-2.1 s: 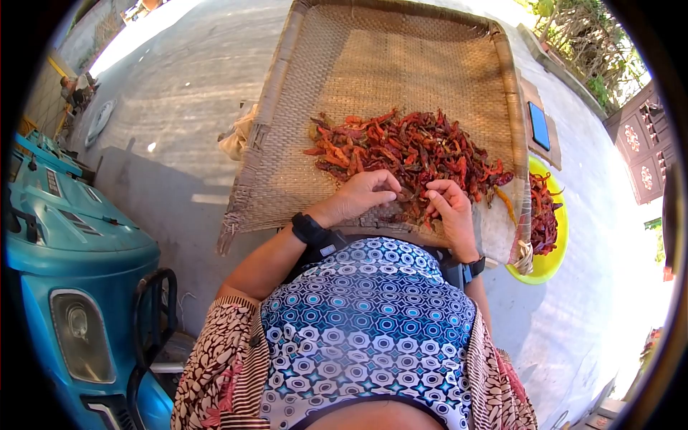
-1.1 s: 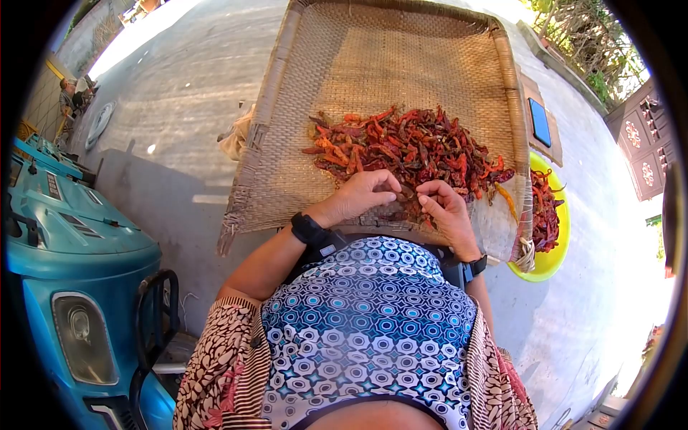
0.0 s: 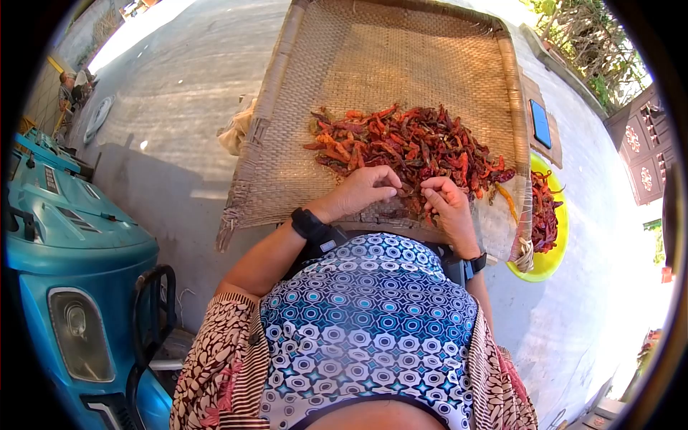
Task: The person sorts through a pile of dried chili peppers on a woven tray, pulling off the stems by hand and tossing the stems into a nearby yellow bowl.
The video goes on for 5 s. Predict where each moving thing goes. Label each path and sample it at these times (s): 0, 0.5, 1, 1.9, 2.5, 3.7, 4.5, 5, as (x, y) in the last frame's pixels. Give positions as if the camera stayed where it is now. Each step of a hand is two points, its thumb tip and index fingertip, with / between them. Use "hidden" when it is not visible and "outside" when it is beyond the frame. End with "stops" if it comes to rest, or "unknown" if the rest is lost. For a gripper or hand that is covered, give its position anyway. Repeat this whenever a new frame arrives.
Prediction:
dried red-brown chili pepper: (426, 204) (427, 205) (428, 206) (430, 203) (429, 202) (411, 196) hidden hidden
left hand: (394, 192)/(396, 188) (394, 192)/(396, 188) (392, 192)/(396, 188) (388, 190)/(393, 184) (389, 187)/(392, 184) (394, 197)/(398, 192) (334, 129)/(335, 122) (339, 143)/(338, 135)
right hand: (427, 191)/(423, 186) (428, 190)/(424, 185) (429, 189)/(426, 184) (433, 188)/(428, 182) (434, 187)/(428, 182) (424, 194)/(425, 176) (517, 174)/(512, 169) (510, 176)/(506, 165)

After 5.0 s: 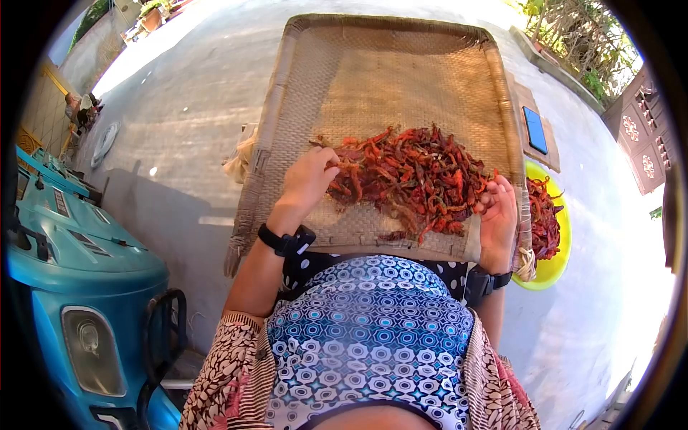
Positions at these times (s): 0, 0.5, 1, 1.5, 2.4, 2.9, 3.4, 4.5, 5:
pile of dried red chili peppers: (410, 174) (410, 174) (410, 174) (410, 174) (410, 174) (426, 177) (443, 180) stops
dried orange chili pepper: (334, 164) (411, 210) (503, 192) hidden hidden hidden hidden hidden hidden
dried dark red chili pepper: hidden hidden hidden hidden hidden hidden hidden (404, 194) (410, 209)
left hand: (335, 170)/(334, 163) (396, 213)/(393, 206) (325, 184)/(329, 175) (354, 182)/(351, 176) (315, 164)/(317, 147) (357, 178)/(361, 162) (408, 171)/(409, 163) (401, 192)/(406, 182) (408, 203)/(414, 198)
right hand: (503, 188)/(498, 178) (410, 215)/(409, 208) (521, 191)/(509, 183) (466, 190)/(460, 183) (537, 197)/(534, 185) (487, 196)/(484, 187) (467, 194)/(462, 188) (494, 189)/(486, 190) (459, 198)/(450, 192)

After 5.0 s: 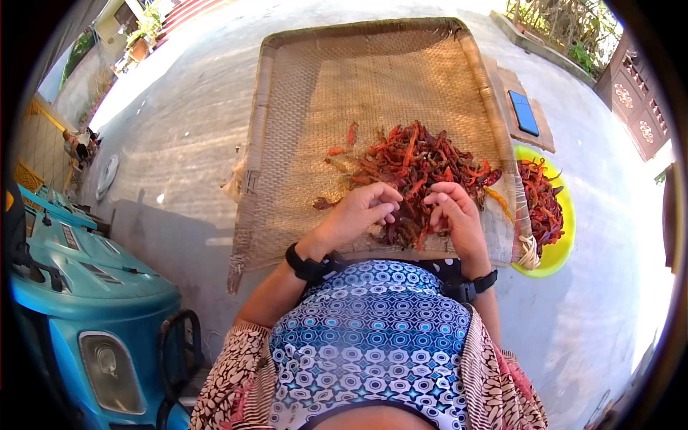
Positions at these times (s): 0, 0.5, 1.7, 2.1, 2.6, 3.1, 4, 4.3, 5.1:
left hand: (392, 206)/(399, 200) (390, 204)/(395, 201) (354, 210)/(351, 196) (356, 211)/(348, 207) (385, 249)/(390, 239) (387, 248)/(394, 232) (386, 242)/(393, 223) stops
right hand: (443, 194)/(434, 189) (415, 217)/(410, 215) (428, 226)/(430, 224) (437, 234)/(435, 236) (421, 243)/(424, 249) (419, 233)/(419, 241) (420, 219)/(419, 215) stops

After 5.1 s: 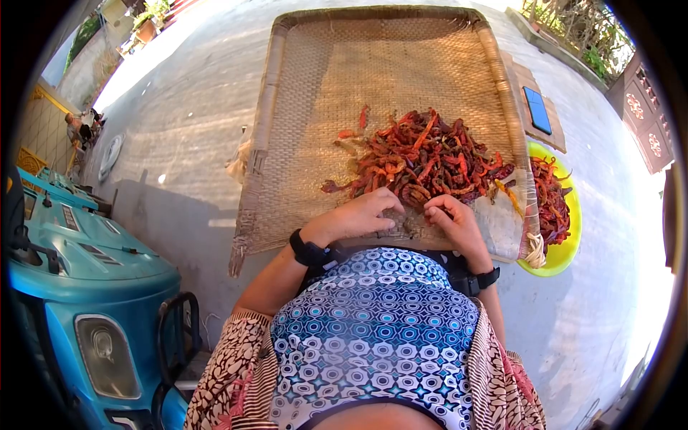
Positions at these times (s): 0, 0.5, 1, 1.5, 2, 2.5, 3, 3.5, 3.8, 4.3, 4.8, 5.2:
left hand: (392, 227)/(400, 214) (391, 220)/(398, 211) (386, 206)/(393, 205) (383, 204)/(390, 205) stops

